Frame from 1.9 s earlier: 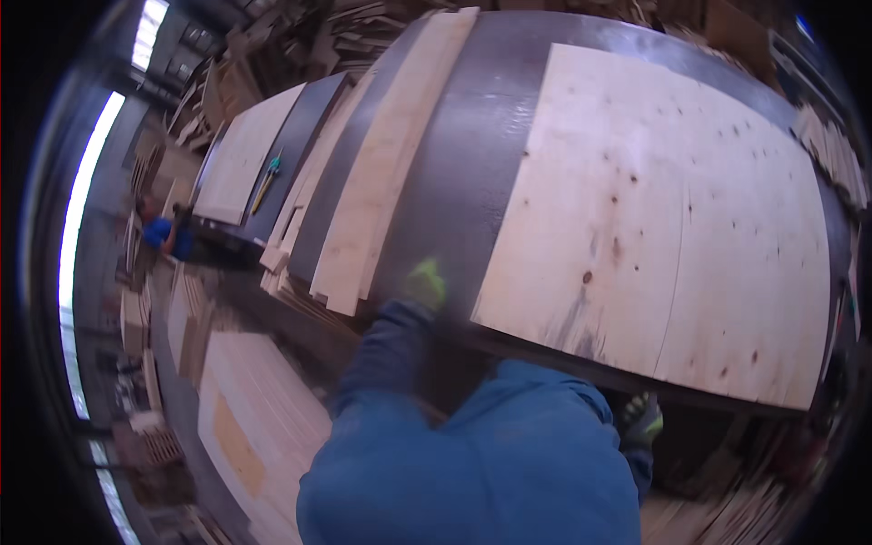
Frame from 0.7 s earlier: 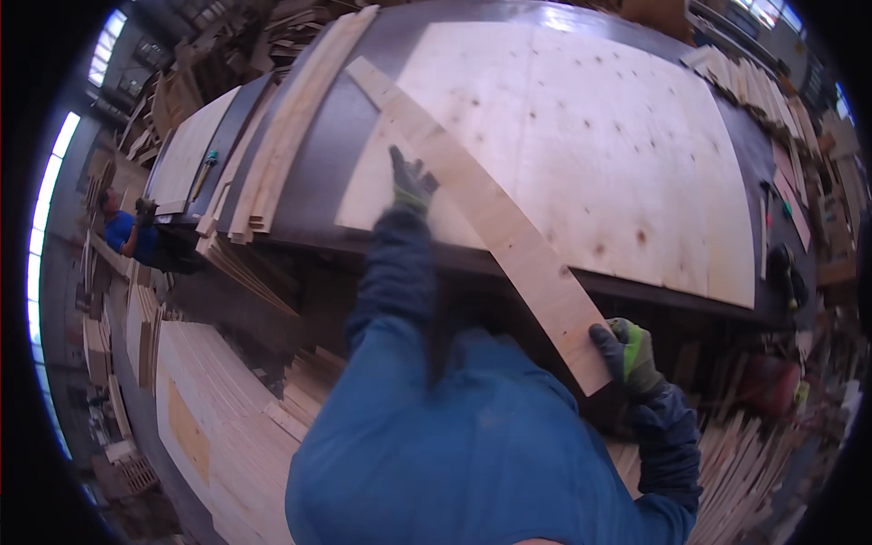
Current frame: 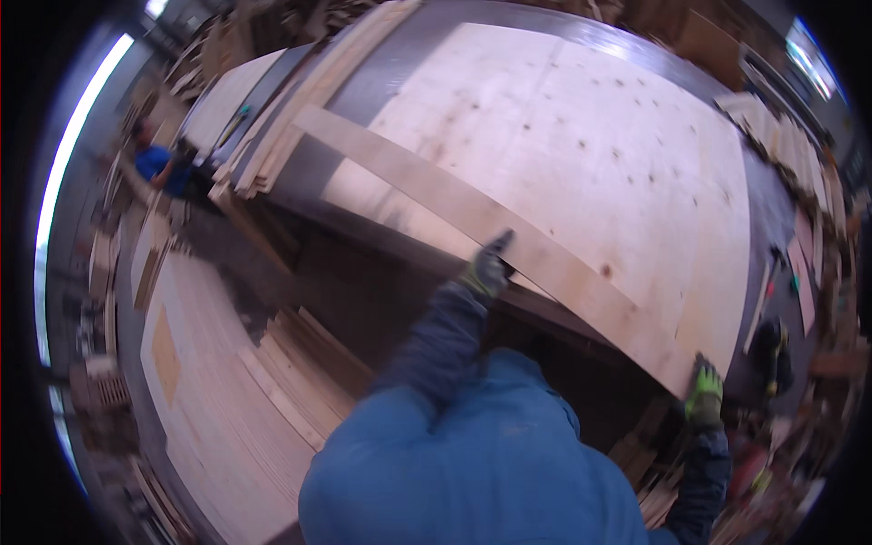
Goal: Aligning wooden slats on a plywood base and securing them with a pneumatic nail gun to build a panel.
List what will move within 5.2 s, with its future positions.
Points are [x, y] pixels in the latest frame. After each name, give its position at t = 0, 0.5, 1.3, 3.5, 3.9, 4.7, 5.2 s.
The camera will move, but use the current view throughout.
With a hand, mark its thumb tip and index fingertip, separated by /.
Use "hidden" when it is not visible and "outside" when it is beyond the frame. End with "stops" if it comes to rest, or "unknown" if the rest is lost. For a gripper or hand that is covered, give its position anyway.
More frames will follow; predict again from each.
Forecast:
long wooden slat: [511, 238] [504, 262] [712, 313] [720, 303] [708, 295] [677, 270] [643, 249]
yellow pneumatic nail gun: [771, 354] [771, 354] [771, 354] [817, 341] [816, 362] [783, 427] [703, 428]
left hand: [516, 242]/[528, 233] [573, 287]/[577, 315] [733, 372]/[751, 337] [740, 353]/[758, 330] [745, 353]/[762, 325] [709, 327]/[718, 286] [603, 254]/[626, 211]
right hand: [685, 395]/[707, 355] [722, 373]/[726, 340] [734, 383]/[724, 388] [813, 356]/[812, 358] [806, 374]/[801, 376] [767, 422]/[756, 417] [698, 433]/[697, 425]

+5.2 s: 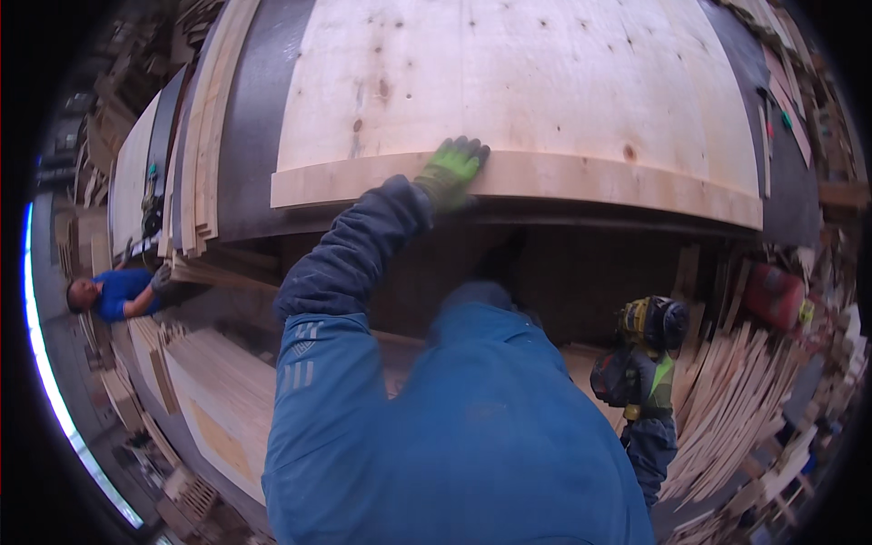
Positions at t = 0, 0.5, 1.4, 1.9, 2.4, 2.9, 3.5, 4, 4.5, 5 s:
long wooden slat: [525, 174] [531, 162] [445, 236] [417, 238] [384, 236] [398, 179] [517, 192] [564, 210] [619, 192] [619, 192]
yellow pneumatic nail gun: [640, 352] [599, 360] [346, 423] [323, 410] [252, 354] [282, 295] [235, 303] [220, 264] [327, 259] [635, 408]
left hand: [482, 199]/[489, 145] [496, 187]/[508, 140] [391, 255]/[393, 202] [376, 262]/[376, 208] [378, 257]/[377, 203] [364, 241]/[344, 194] [330, 215]/[324, 150] [352, 218]/[345, 153] [351, 215]/[345, 151] [554, 140]/[559, 102]
right hand: [645, 348]/[646, 337] [601, 364]/[606, 359] [478, 366]/[491, 343] [459, 365]/[470, 345] [368, 334]/[382, 320] [409, 284]/[427, 269] [331, 302]/[352, 270] [323, 270]/[340, 253] [453, 263]/[453, 264] [627, 373]/[638, 361]

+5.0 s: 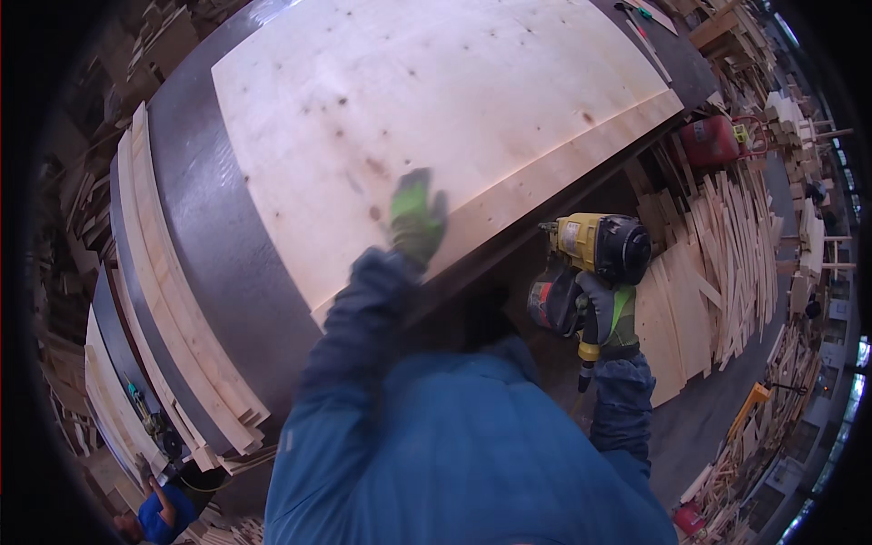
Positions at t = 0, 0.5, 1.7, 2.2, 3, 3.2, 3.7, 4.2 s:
yellow pneumatic nail gun: [586, 266] [669, 131] [722, 97] [680, 79] hidden hidden hidden hidden
short wooden slat: hidden hidden hidden hidden hidden hidden [571, 432] [579, 403]
bunch of wooden slats: hidden hidden hidden [593, 461] [593, 461] [593, 461] [593, 461] [590, 430]
left hand: [443, 193]/[431, 171] [558, 147]/[547, 131] [631, 176]/[619, 166] [715, 286]/[706, 297] [643, 416]/[642, 418] [613, 428]/[611, 434] [631, 408]/[628, 408] [624, 414]/[620, 410]
right hand: [587, 273]/[589, 263] [659, 147]/[660, 148] [713, 95]/[713, 99] [674, 78]/[666, 77] [692, 303]/[687, 302] [674, 328]/[670, 326] [619, 407]/[616, 402] [625, 380]/[625, 374]

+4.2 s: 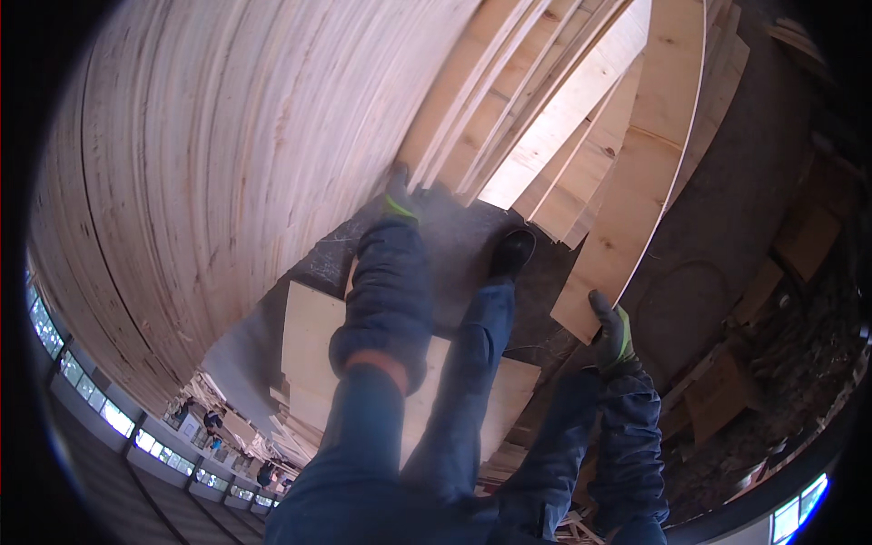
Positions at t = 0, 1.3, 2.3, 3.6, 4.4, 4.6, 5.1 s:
yellow pneumatic nail gun: hidden outside outside [697, 501] [601, 522] [597, 516] [597, 516]
short wooden slat: [651, 150] [818, 419] outside outside outside outside outside
bunch of wooden slats: [463, 75] [756, 429] [759, 523] [811, 416] stops
thin wooden stick: [633, 523] [633, 523] [633, 523] [633, 523] [633, 523] [635, 523] [691, 504]
left hand: [408, 163]/[419, 161] [644, 473]/[656, 440] outside/[754, 541] outside outside outside outside
right hand: [608, 294]/[592, 289] outside/[647, 534] outside [674, 543]/[674, 541] outside outside outside

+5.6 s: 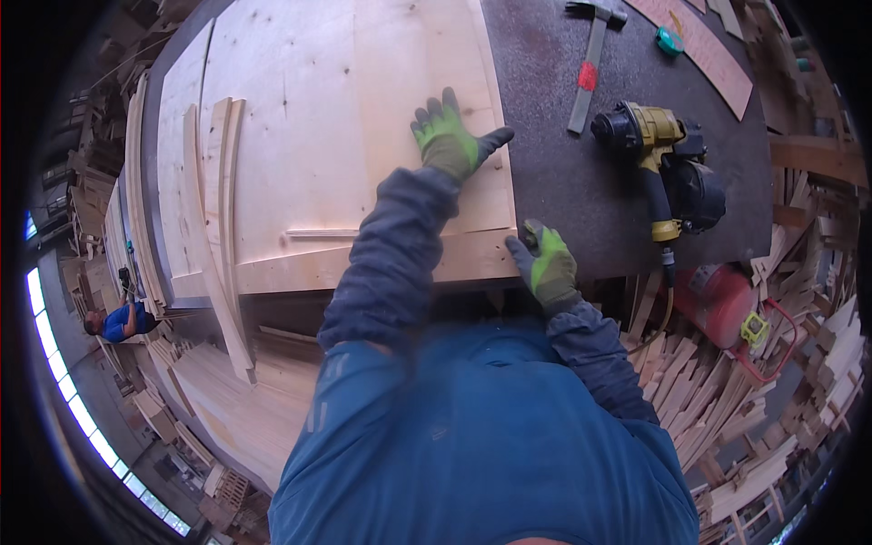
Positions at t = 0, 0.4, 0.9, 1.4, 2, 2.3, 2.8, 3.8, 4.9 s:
yellow pneumatic nail gun: [659, 161] [659, 161] [659, 161] [661, 159] [598, 272] [581, 286] [577, 289] [592, 283] [561, 253]
short wooden slat: [466, 82] [485, 85] [484, 86] [480, 83] [467, 94] [463, 95] [461, 99] [470, 97] [459, 96]
left hand: [511, 135]/[450, 89] [523, 132]/[475, 89] [526, 134]/[478, 93] [519, 134]/[472, 92] [506, 138]/[458, 99] [503, 141]/[456, 101] [501, 143]/[452, 104] [508, 139]/[463, 101] [503, 150]/[455, 108]
right hand: [517, 240]/[535, 223] [510, 231]/[534, 213] [542, 224]/[561, 204] [640, 164]/[673, 138] [577, 277]/[585, 250] [543, 302]/[554, 279] [539, 307]/[548, 290] [584, 297]/[584, 281] [536, 264]/[539, 246]

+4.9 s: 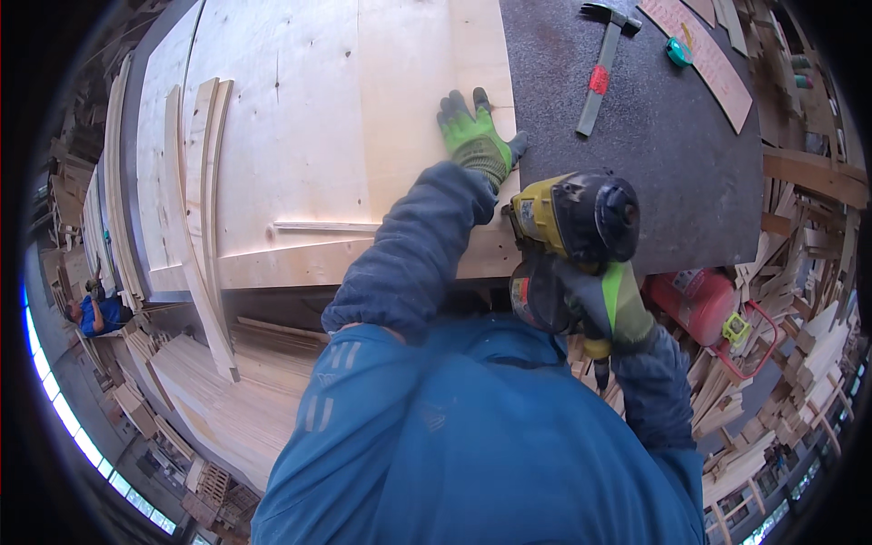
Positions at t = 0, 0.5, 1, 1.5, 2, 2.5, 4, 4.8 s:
yellow pneumatic nail gun: [570, 245] [717, 138] [682, 126] [711, 4] hidden outside [470, 313] [402, 195]
short wooden slat: [482, 75] outside outside outside outside [514, 49] stops
left hand: [526, 137]/[479, 87] outside outside outside outside outside [295, 265]/[297, 244] [273, 299]/[259, 282]
right hand: [568, 263]/[569, 243] [741, 153]/[726, 146] [711, 146]/[695, 135] [734, 17]/[716, 17] unknown

